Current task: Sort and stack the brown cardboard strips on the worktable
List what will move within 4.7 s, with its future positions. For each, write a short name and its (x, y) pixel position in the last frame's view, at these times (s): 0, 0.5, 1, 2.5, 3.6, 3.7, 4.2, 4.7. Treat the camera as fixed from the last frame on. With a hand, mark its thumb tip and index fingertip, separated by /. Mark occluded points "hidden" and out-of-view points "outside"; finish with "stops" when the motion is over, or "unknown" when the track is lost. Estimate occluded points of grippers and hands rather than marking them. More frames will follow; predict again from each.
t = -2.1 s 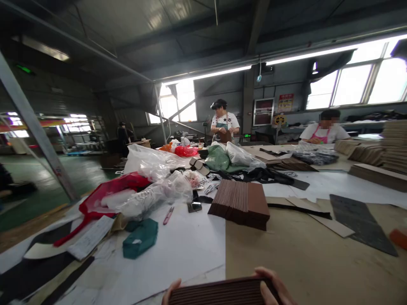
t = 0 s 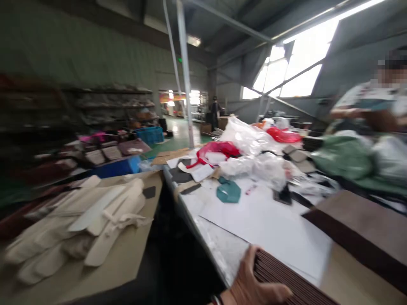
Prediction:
small stack of brown cardboard strips: (293, 284) outside outside outside outside outside outside outside
left hand: (287, 282)/(270, 258) (302, 295)/(277, 259) (297, 300)/(274, 254) outside/(275, 255) outside/(337, 300) outside/(338, 301) outside/(335, 301) outside/(333, 301)

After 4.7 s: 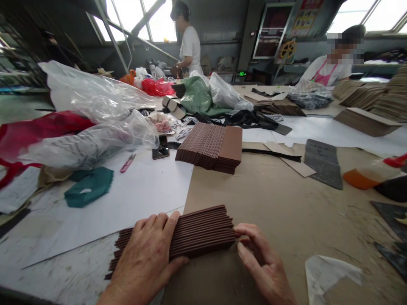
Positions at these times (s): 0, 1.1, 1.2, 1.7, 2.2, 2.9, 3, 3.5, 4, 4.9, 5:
right hand: (241, 244)/(236, 233) (242, 243)/(237, 235) (242, 244)/(237, 234) (242, 246)/(237, 232) (243, 249)/(237, 232) (243, 254)/(238, 235) (243, 254)/(238, 235) (243, 254)/(238, 235) (243, 249)/(237, 236) (243, 231)/(237, 218) (243, 231)/(237, 218)

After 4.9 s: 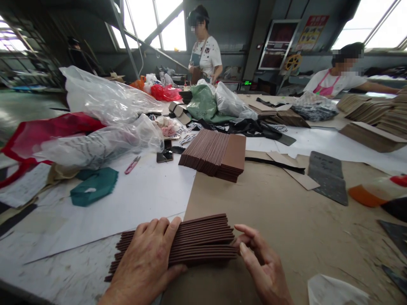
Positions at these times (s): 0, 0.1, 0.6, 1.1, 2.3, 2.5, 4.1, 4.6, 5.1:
small stack of brown cardboard strips: (178, 243) (178, 243) (178, 242) (178, 242) (176, 243) (177, 243) (186, 236) (187, 245) (174, 253)
left hand: (176, 260)/(179, 221) (176, 260)/(180, 221) (176, 260)/(180, 221) (176, 259)/(179, 221) (176, 261)/(181, 222) (174, 262)/(180, 222) (181, 254)/(182, 219) (192, 274)/(180, 220) (186, 266)/(180, 220)
right hand: (244, 242)/(238, 228) (244, 242)/(238, 228) (243, 242)/(237, 229) (242, 243)/(235, 236) stops

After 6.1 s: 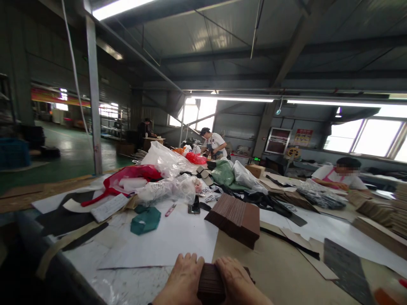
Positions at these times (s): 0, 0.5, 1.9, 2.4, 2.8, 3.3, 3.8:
small stack of brown cardboard strips: (211, 280) (216, 277) (232, 196) (231, 189) (236, 192) (223, 185) (259, 201)
left hand: outside/(202, 267) (207, 304)/(207, 261) (230, 208)/(225, 195) (203, 202)/(207, 200) (205, 204)/(208, 207) (209, 205)/(207, 208) (205, 207)/(208, 209)
right hand: outside/(213, 263) (221, 299)/(220, 267) (235, 194)/(230, 192) (241, 192)/(240, 187) (235, 196)/(238, 198) (219, 181)/(223, 190) (252, 196)/(256, 206)

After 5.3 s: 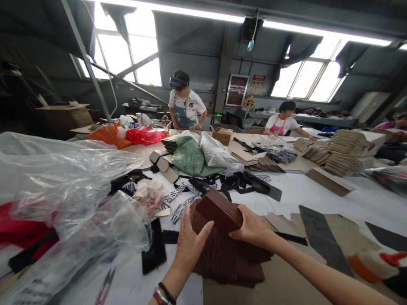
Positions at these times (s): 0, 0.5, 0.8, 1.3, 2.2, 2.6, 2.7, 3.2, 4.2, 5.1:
small stack of brown cardboard strips: (219, 213) (219, 234) (219, 230) (220, 230) (257, 218) (293, 240) (291, 246) (283, 247) hidden (264, 244)
left hand: (210, 220)/(190, 206) (206, 259)/(205, 222) (216, 260)/(208, 226) (222, 260)/(213, 228) (214, 233)/(203, 216) unknown
right hand: (232, 234)/(233, 213) (231, 223)/(225, 218) (216, 214)/(216, 215) (214, 214)/(214, 216) (274, 225)/(270, 211) (288, 238)/(296, 227) (285, 240)/(290, 232) (279, 241)/(287, 237) unknown

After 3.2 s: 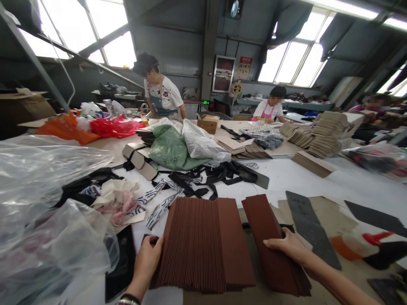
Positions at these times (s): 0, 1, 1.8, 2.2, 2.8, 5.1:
small stack of brown cardboard strips: (272, 243) hidden (252, 240) (250, 239) (253, 237) (251, 235)
left hand: (161, 234)/(157, 238) (159, 238)/(157, 237) (156, 238)/(157, 246) (157, 237)/(158, 242) (174, 235)/(166, 235) (178, 238)/(172, 230)

